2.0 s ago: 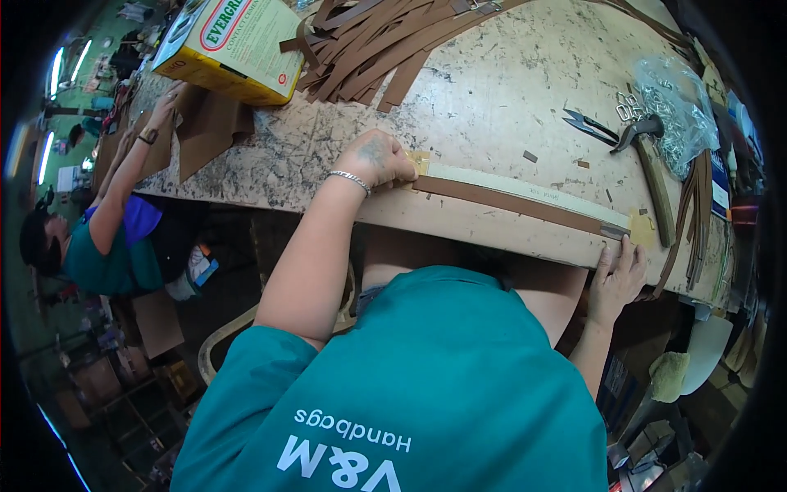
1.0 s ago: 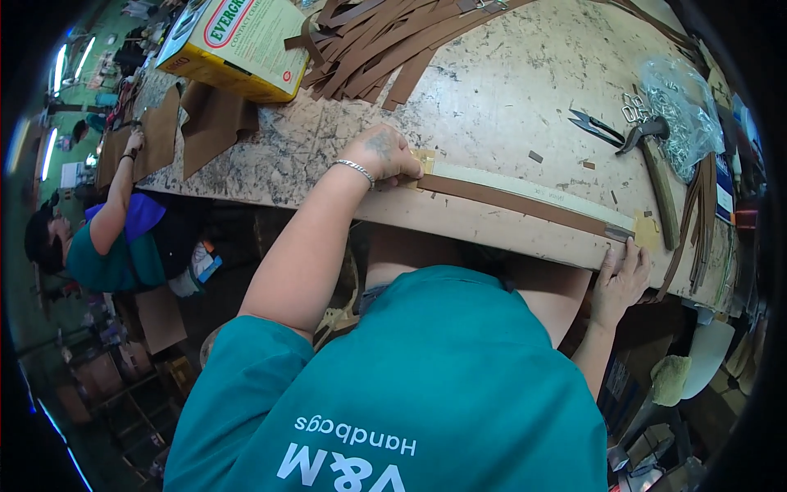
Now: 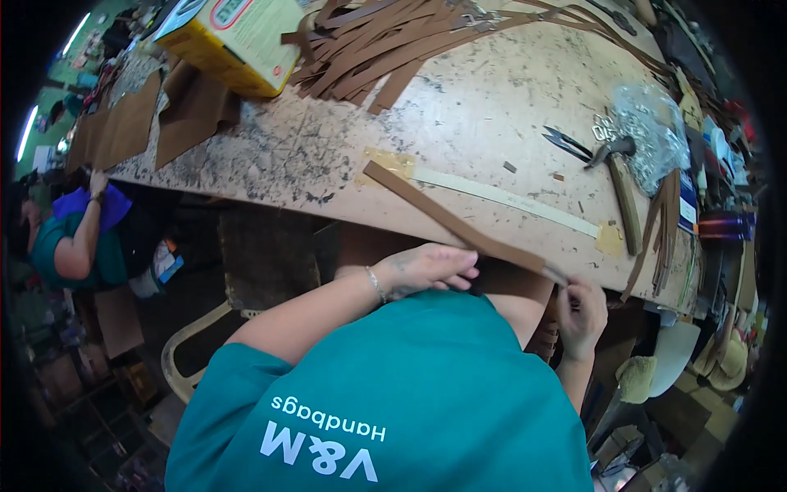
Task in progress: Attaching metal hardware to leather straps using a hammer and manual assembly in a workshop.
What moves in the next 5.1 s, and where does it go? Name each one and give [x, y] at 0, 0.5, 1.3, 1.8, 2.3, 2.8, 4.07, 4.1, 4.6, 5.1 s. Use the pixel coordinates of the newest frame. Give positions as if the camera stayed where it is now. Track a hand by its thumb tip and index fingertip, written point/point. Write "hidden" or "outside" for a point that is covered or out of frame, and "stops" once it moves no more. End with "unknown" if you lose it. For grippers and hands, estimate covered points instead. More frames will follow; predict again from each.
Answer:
brown leather strap: [473, 237] [489, 262] [496, 184] [507, 210] [504, 215] [499, 219] [495, 222] [495, 223] [496, 221] [505, 215]
black thread snips: [569, 144] [569, 144] [550, 212] [525, 243] [524, 244] [530, 217] [537, 143] stops
left hand: [467, 252]/[472, 266] [487, 131]/[489, 129] [488, 184]/[486, 193] [497, 206]/[492, 212] [500, 213]/[493, 217] [493, 219]/[487, 222] [392, 207]/[400, 193] [392, 206]/[400, 192] [394, 202]/[403, 190] [373, 197]/[385, 186]
right hand: [564, 288]/[570, 291] [537, 262]/[551, 247] [554, 204]/[541, 185] [531, 222]/[499, 223] [529, 228]/[503, 236] [538, 202]/[519, 209] [532, 235]/[531, 231] [532, 235]/[532, 230] [539, 235]/[543, 229] [529, 259]/[562, 238]

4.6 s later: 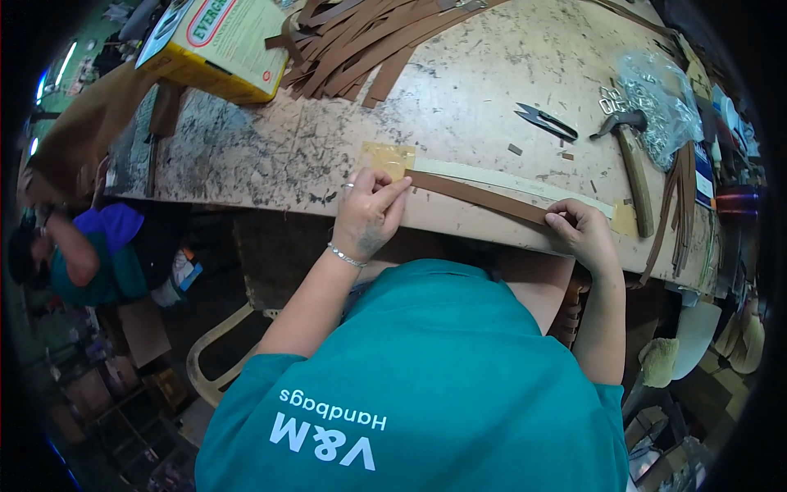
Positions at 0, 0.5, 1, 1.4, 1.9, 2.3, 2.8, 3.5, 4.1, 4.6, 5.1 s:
wooden-handled hammer: [633, 167] [633, 167] [633, 167] [633, 167] [633, 167] [625, 152] [566, 83] stops
square metal ring: hidden hidden hidden hidden hidden hidden hidden [607, 127] [610, 187] [605, 190] [602, 221]
left hand: [401, 193]/[409, 181] [379, 190]/[390, 177] [373, 188]/[385, 176] [373, 186]/[384, 177] [573, 225]/[574, 218] [572, 221]/[572, 215] [564, 225]/[566, 214] [569, 224]/[579, 207] stops
right hand: [552, 217]/[556, 210] [543, 242]/[576, 219] [540, 240]/[571, 216] [541, 239]/[572, 214] [541, 245]/[571, 218] [620, 183]/[639, 166] [565, 101]/[574, 86] [604, 130]/[611, 130] [622, 196]/[623, 191] [613, 197]/[610, 185] [608, 220]/[604, 224]

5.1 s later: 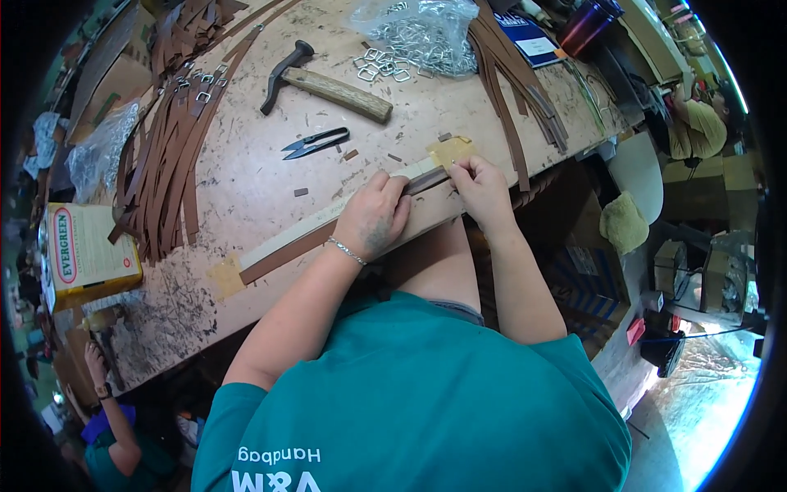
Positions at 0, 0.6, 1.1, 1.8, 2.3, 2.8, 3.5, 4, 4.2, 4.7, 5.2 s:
square metal ring: [453, 169] [449, 164] [441, 165] [430, 171] [425, 178] stops
right hand: [453, 165]/[454, 171] [454, 158]/[450, 159] [439, 164]/[439, 158] [424, 174]/[428, 171] [426, 189]/[426, 180] [423, 198]/[417, 183] [427, 191]/[428, 177] [424, 186]/[432, 161] [431, 189]/[429, 162] [429, 196]/[420, 184] [433, 196]/[418, 189]

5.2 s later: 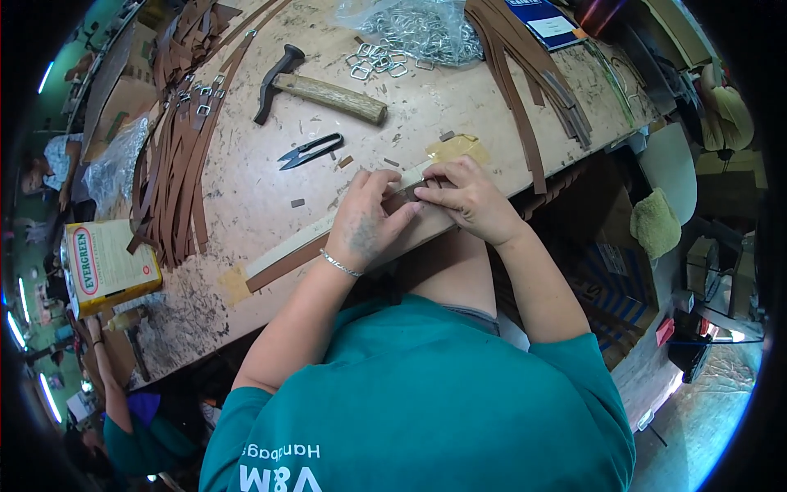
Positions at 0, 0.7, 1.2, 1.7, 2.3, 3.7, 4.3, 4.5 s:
left hand: [412, 207]/[398, 181] [417, 205]/[411, 188] [416, 205]/[410, 189] [415, 202]/[409, 189] [412, 204]/[407, 191] [401, 211]/[417, 198] [387, 225]/[403, 204] [390, 224]/[406, 203]
right hand: [438, 199]/[419, 193] [438, 203]/[435, 186] [440, 207]/[430, 189] [441, 204]/[427, 189] [443, 205]/[429, 188] [429, 217]/[427, 189] [429, 207]/[429, 186] [429, 199]/[430, 187]

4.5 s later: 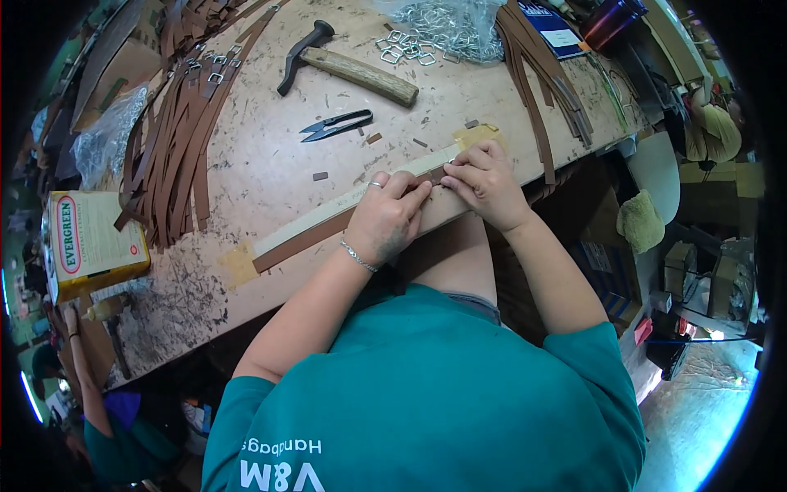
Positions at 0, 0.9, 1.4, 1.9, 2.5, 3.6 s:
brown leather strap: [342, 223] [356, 210] [357, 205] [357, 211] [357, 205] [191, 141]
wooden-handled hammer: [352, 73] [352, 73] [396, 57] [523, 196] [483, 141] [415, 81]
left hand: [411, 205]/[429, 184] [387, 228]/[392, 203] [379, 226]/[381, 205] [370, 230]/[375, 207] [367, 220]/[362, 198] [154, 208]/[139, 191]
right hand: [447, 184]/[450, 172] [419, 142]/[403, 104] [403, 75]/[408, 47] [500, 218]/[508, 184] [480, 171]/[487, 130] outside

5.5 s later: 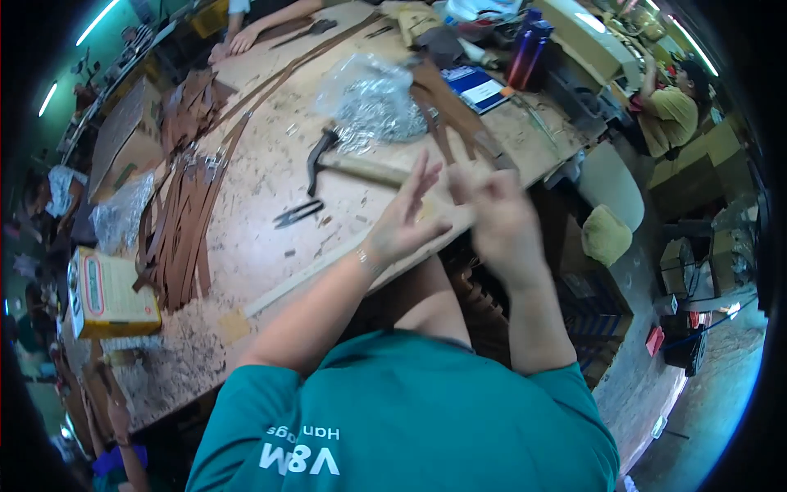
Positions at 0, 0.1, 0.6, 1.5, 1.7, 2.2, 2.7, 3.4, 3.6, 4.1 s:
brown leather strap: [453, 172] [304, 263] [312, 307] [310, 291] [306, 289] [317, 285] [329, 277] [323, 281] [326, 277] [318, 282]
left hand: [432, 193]/[430, 152] [316, 242]/[331, 215] [262, 333]/[261, 323] [262, 337]/[256, 333] [260, 336]/[253, 331] [262, 334]/[259, 320] [252, 340]/[249, 326] [250, 343]/[248, 329] [259, 338]/[257, 323] [260, 338]/[256, 324]
right hand: [502, 194]/[492, 173] [382, 270]/[360, 247] [366, 281]/[368, 269] [314, 296]/[314, 288] [308, 292]/[310, 286] [312, 291]/[313, 281] [359, 292]/[365, 249] [362, 289]/[372, 244] [376, 283]/[384, 238] [377, 279]/[385, 235]

